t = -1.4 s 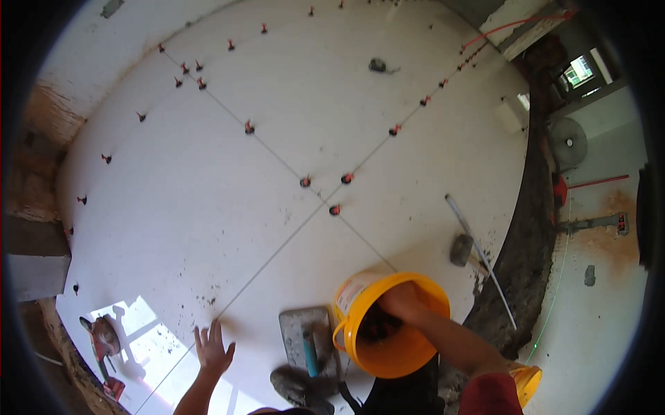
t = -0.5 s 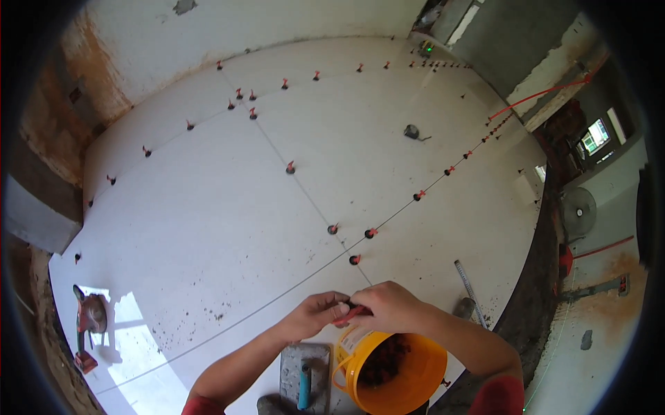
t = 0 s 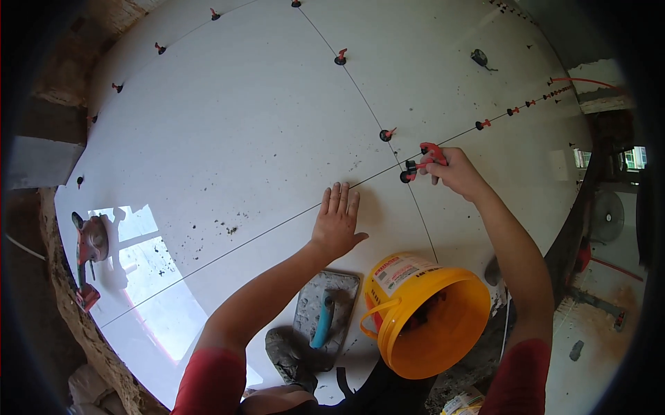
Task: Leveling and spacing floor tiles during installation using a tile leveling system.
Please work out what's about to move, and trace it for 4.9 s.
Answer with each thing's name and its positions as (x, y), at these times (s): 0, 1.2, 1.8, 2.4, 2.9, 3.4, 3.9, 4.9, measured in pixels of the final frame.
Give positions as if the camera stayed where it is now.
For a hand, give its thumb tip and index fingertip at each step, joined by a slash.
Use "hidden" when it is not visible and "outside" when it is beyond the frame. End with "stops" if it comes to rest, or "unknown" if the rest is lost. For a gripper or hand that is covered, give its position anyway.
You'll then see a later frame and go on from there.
red hooked leveling wrench: (433, 153) (397, 195) (383, 189) (371, 185) (377, 192) (389, 244) stops
red and black tile leveler: (414, 166) (374, 210) (392, 170) (376, 173) (378, 172) (385, 175) (375, 173) (375, 172)
left hand: (367, 234)/(356, 193) (364, 209)/(374, 207) (355, 238)/(345, 197) unknown
right hand: (425, 169)/(421, 167) (385, 216)/(386, 212) (408, 169)/(406, 167) (390, 178)/(388, 177) (390, 199)/(389, 185) (383, 182)/(387, 174) (376, 174)/(374, 171) (377, 180)/(376, 173)

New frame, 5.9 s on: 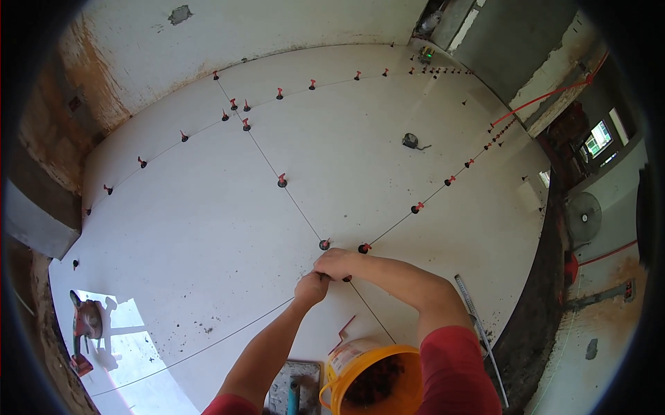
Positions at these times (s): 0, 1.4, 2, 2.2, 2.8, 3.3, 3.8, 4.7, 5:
yellow plastic bucket: (374, 380) (374, 380) (448, 326) (468, 289) stops
red hooked leveling wrench: (343, 333) (343, 333) (343, 333) (343, 333) (343, 333) (340, 345) (341, 275) (318, 287) (320, 286)
left hand: (327, 276)/(321, 283) (323, 314)/(311, 290) (327, 317)/(315, 286) (317, 281)/(316, 258) (321, 269)/(340, 259) (320, 270)/(334, 256) (314, 283)/(321, 264) (314, 279)/(316, 279) (320, 283)/(313, 280)
right hand: (329, 277)/(322, 276) (421, 362)/(418, 332) (495, 340)/(490, 328) (500, 318)/(497, 310) (503, 312)/(509, 308) (353, 334)/(346, 328) (348, 286)/(348, 291) (317, 288)/(306, 294) (308, 275)/(303, 273)

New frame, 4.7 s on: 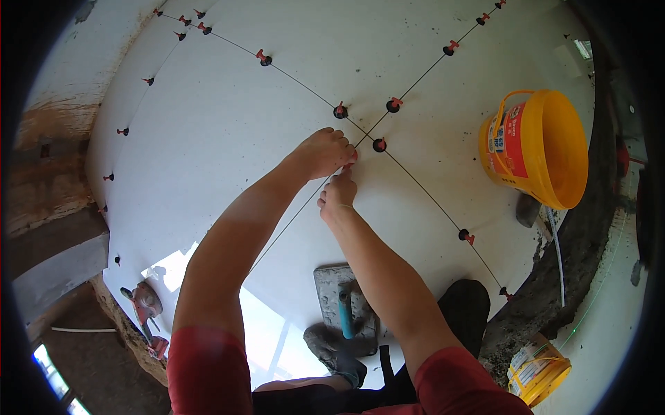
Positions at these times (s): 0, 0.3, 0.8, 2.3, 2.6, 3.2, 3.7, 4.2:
yellow plastic bucket: (535, 148) (535, 148) (535, 148) (540, 164) (519, 185) (508, 197) stops
red hooked leveling wrench: (348, 166) (348, 164) hidden hidden (503, 248) (529, 198) hidden hidden
left hand: (338, 158)/(341, 156) (346, 161)/(337, 159) (348, 162)/(338, 163) (373, 195)/(369, 147) (379, 190)/(373, 142) (375, 207)/(368, 170) (331, 253)/(302, 225) (270, 313)/(242, 296)
right hand: (346, 167)/(334, 179) (329, 155)/(323, 154) (335, 160)/(333, 153) (537, 215)/(550, 213) (513, 252)/(529, 253) (527, 232)/(523, 221) (566, 266)/(561, 254) (536, 176)/(530, 164)

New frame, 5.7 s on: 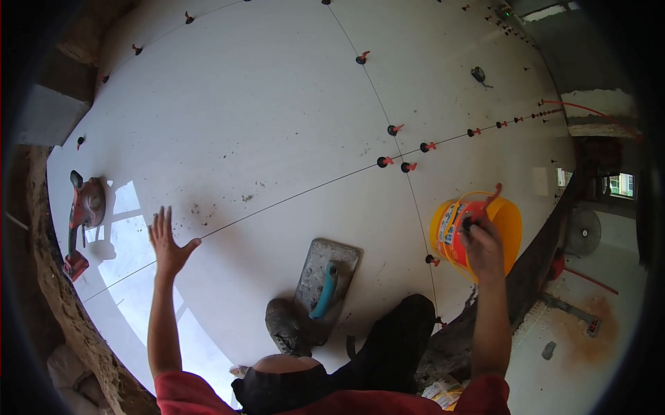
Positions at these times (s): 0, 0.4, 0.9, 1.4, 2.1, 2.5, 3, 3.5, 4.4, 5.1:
red hooked leveling wrench: (492, 197) (351, 221) (353, 175) (312, 187) (316, 192) (340, 229) (357, 229) (357, 229) (357, 229) (330, 183)
red and black tile leveler: (469, 224) (334, 228) (341, 190) (320, 189) (318, 190) (320, 189) (322, 188) (318, 191) (323, 199) (319, 190)
left hand: (195, 242)/(169, 208) (319, 215)/(341, 218) (317, 210)/(306, 177) (285, 208)/(288, 161) (281, 188)/(274, 190) (317, 194)/(313, 195) (323, 189)/(318, 200) (321, 191)/(316, 200) (319, 188)/(319, 206) (318, 201)/(322, 190)
right hand: (475, 227)/(473, 212) (338, 233)/(334, 217) (351, 188)/(350, 191) (332, 186)/(332, 185) (327, 207)/(334, 197) (341, 221)/(346, 205) (326, 196)/(326, 189) (323, 195)/(321, 187) (321, 198)/(328, 198) (335, 188)/(343, 193)

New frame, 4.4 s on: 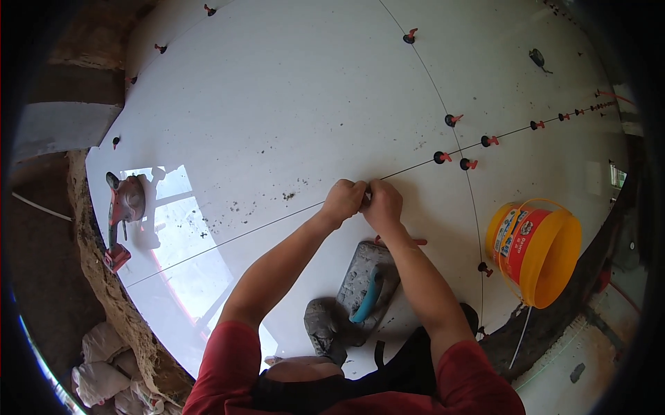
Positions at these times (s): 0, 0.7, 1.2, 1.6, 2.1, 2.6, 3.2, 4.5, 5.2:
yellow plastic bucket: (534, 253) (534, 253) (534, 253) (534, 253) (534, 253) (534, 253) (534, 253) (534, 253) (548, 260)
red hooked leveling wrench: (407, 242) (371, 186) (370, 193) (355, 199) (365, 186) (367, 188) (370, 191) (472, 227) (561, 332)
left hand: (362, 184)/(362, 205) (360, 202)/(364, 190) (367, 194)/(358, 189) (362, 193)/(356, 189) (359, 197)/(357, 190) (366, 194)/(354, 187) (360, 193)/(355, 185) (313, 239)/(307, 212) (340, 320)/(322, 301)
right hand: (366, 195)/(373, 195) (381, 184)/(390, 189) (369, 193)/(374, 211) (357, 192)/(346, 208) (376, 177)/(388, 178) (373, 179)/(386, 181) (374, 193)/(368, 214) (464, 219)/(471, 214) (555, 297)/(555, 291)

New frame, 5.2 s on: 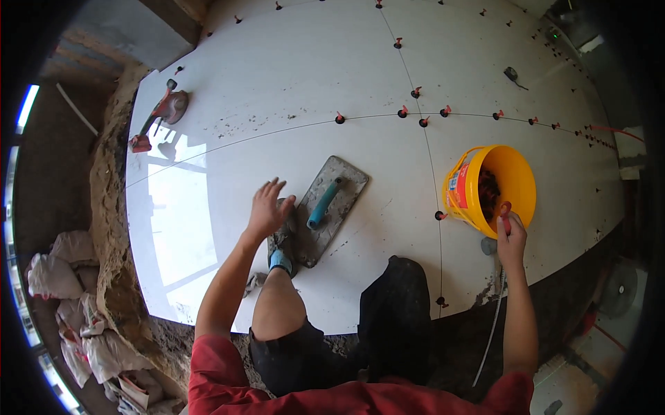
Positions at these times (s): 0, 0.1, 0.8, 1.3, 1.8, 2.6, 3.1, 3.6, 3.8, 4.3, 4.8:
yellow plastic bucket: (490, 192) (493, 192) (493, 196) (494, 193) (483, 194) (382, 208) (373, 210) (398, 224) stops
red hooked leveling wrench: (505, 217) (500, 214) (467, 208) (459, 197) (455, 220) (355, 234) hidden hidden hidden hidden hidden
left hand: (292, 199)/(284, 184) (301, 226)/(297, 214) (324, 288)/(334, 279) (248, 268)/(265, 269) (253, 275)/(259, 274) (286, 154)/(280, 132) (134, 186)/(121, 190) (296, 153)/(295, 131) (291, 150)/(289, 128) (178, 181)/(169, 170) (251, 164)/(243, 145)
right hand: (502, 221)/(503, 218) (496, 218)/(496, 216) (468, 218)/(475, 225) (462, 212)/(466, 213) (463, 234)/(474, 233) (352, 246)/(364, 248) (356, 247)/(365, 250) (376, 227)/(381, 223) (384, 220)/(389, 216) (386, 220)/(390, 217) (400, 227)/(403, 224)

